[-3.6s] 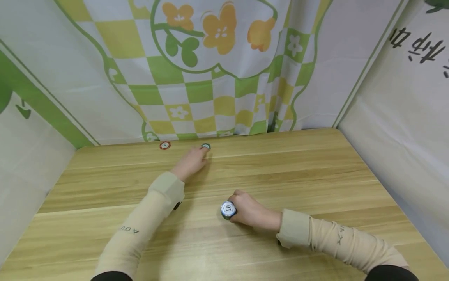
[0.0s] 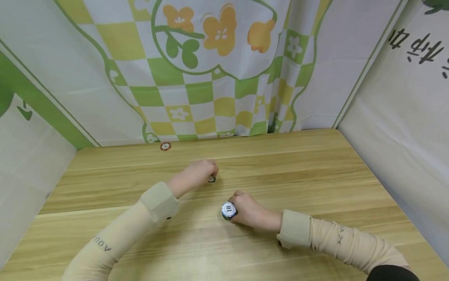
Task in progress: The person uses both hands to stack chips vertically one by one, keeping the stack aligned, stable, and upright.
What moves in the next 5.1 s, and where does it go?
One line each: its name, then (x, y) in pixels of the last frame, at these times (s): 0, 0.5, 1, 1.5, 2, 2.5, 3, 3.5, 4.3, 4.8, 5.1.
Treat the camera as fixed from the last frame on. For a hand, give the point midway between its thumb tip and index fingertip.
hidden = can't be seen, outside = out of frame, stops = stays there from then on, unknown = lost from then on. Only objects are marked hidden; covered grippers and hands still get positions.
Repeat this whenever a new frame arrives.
green poker chip: (211, 179) (212, 188) (213, 197) (218, 204) (222, 206) (226, 208) stops
left hand: (206, 177) (209, 186) (212, 194) (214, 198) (214, 200) (217, 203) (219, 203) (213, 193) (188, 160) (176, 148) (170, 146)

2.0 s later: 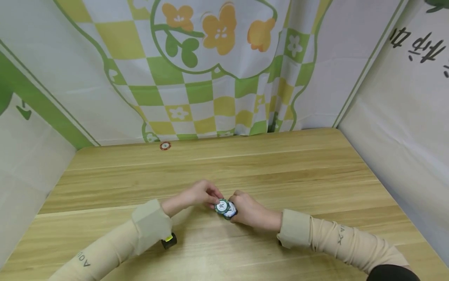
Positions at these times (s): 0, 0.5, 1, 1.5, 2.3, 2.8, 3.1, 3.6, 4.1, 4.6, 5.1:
red poker chip: (165, 145) (165, 145) (165, 145) (165, 145) (165, 145) (165, 145) (165, 145) (169, 146) (169, 147) (170, 149) (171, 153)
left hand: (214, 200) (216, 203) (219, 203) (213, 193) (188, 160) (176, 148) (169, 145) (168, 144) (168, 145) (166, 150) (167, 153)

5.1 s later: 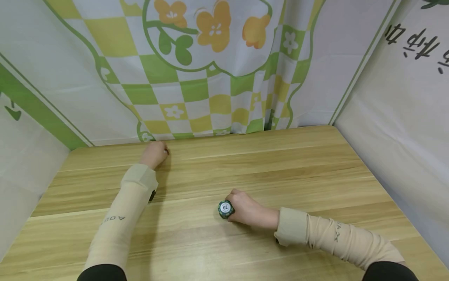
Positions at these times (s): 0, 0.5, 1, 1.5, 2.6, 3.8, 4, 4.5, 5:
red poker chip: (167, 152) (169, 155) (169, 159) (171, 161) (199, 182) (217, 202) (217, 204) (223, 207) (225, 208)
left hand: (163, 152) (166, 157) (165, 156) (169, 160) (197, 182) (210, 196) (210, 198) (214, 202) (215, 203)

